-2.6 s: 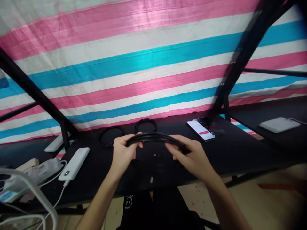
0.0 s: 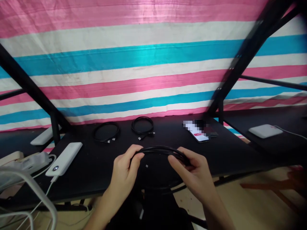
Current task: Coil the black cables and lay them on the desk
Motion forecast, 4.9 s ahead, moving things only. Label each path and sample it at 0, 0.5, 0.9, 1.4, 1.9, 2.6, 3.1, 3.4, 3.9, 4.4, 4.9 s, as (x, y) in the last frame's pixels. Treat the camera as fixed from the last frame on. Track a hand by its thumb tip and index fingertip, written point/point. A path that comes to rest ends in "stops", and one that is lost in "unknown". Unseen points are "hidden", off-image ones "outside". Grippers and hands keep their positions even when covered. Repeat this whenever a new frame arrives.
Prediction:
coiled black cable: (161, 166) (165, 159) (161, 162) (151, 150) (141, 132) (144, 124) stops
coiled black cable: (106, 132) (106, 132) (106, 132) (106, 132) (106, 132) (106, 132) (107, 132) (107, 135) (111, 157) (133, 185) (137, 162)
left hand: (142, 153)/(145, 154) (139, 153)/(135, 150) (140, 148)/(138, 143) (136, 144)/(136, 157) (137, 135)/(136, 138) (137, 123)/(138, 127) (126, 127)/(121, 124) (117, 136)/(116, 136) (98, 182)/(94, 176) (103, 194)/(111, 198) (99, 167)/(106, 173)

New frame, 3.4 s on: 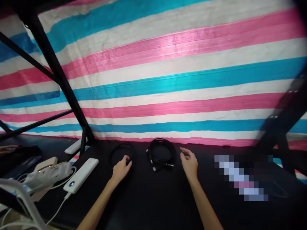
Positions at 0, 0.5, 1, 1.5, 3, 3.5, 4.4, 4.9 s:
coiled black cable: (122, 156) (118, 192) outside (145, 212) outside outside (102, 180) (93, 184)
left hand: (130, 160)/(129, 160) outside/(95, 217) outside (101, 209)/(107, 218) (73, 184)/(73, 188) (58, 187)/(58, 195) (23, 208)/(33, 215) (1, 191)/(19, 195)
right hand: (182, 153)/(182, 149) (139, 191)/(137, 176) outside/(168, 217) outside/(187, 218) unknown

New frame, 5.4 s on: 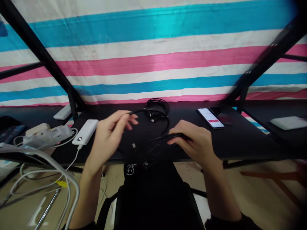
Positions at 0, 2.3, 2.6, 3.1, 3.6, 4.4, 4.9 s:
coiled black cable: (146, 135) (120, 138) (123, 137) stops
left hand: (128, 115)/(135, 118) (109, 135)/(110, 141) (115, 138)/(105, 134) (137, 191)/(141, 194) (132, 184)/(137, 182) (136, 180)/(134, 172) (142, 194)/(142, 182)
right hand: (167, 134)/(168, 136) (157, 161)/(155, 156) (176, 178)/(173, 169) (179, 174)/(170, 172) (168, 153)/(167, 149) (158, 166)/(158, 160) (151, 166)/(150, 165)

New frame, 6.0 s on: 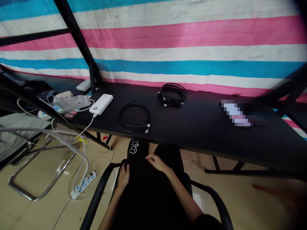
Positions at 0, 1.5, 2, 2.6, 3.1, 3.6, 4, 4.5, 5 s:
left hand: (127, 164)/(125, 162) (143, 157)/(145, 147) (132, 158)/(134, 151) (133, 170)/(127, 162) (136, 165)/(140, 160) (153, 151)/(151, 148) (133, 153)/(134, 148) (137, 161)/(143, 153) (137, 155)/(143, 147)
right hand: (148, 161)/(146, 159) (180, 170)/(180, 162) (165, 155)/(164, 153) (165, 142)/(165, 139) (144, 151)/(144, 148) (161, 157)/(157, 153) (157, 156)/(156, 157) (170, 153)/(163, 151) (163, 159)/(159, 157)

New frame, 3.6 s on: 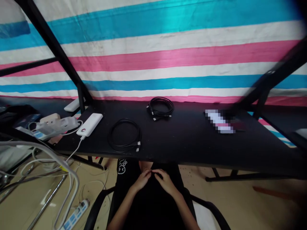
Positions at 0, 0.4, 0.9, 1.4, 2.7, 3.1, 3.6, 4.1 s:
coiled black cable: (125, 135) (125, 135) (125, 135) (125, 135) (125, 135) (125, 139) (138, 128) (136, 123)
left hand: (147, 168)/(146, 165) (127, 173)/(128, 167) (131, 182)/(137, 172) (131, 176)/(137, 165) (136, 147)/(131, 138) (128, 153)/(129, 152) (124, 121)/(126, 122) (118, 115)/(120, 116)
right hand: (156, 173)/(152, 170) (152, 173)/(152, 174) (164, 169)/(157, 167) (158, 176)/(153, 175) (159, 182)/(154, 178) (163, 171)/(157, 165) (161, 137)/(162, 125) (169, 131)/(164, 125)

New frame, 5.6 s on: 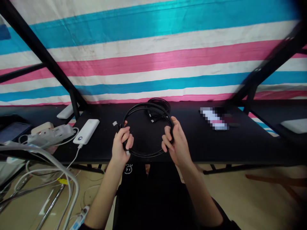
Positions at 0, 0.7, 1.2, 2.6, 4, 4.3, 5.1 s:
coiled black cable: (146, 130) (157, 129) (149, 120) (158, 106) stops
left hand: (131, 128)/(129, 124) (151, 131)/(146, 127) (128, 109)/(129, 117) (150, 106)/(145, 104) (146, 122)/(145, 122) stops
right hand: (174, 124)/(169, 119) (160, 126)/(156, 119) (178, 122)/(166, 127) (166, 106)/(169, 103) (170, 118)/(170, 116) stops

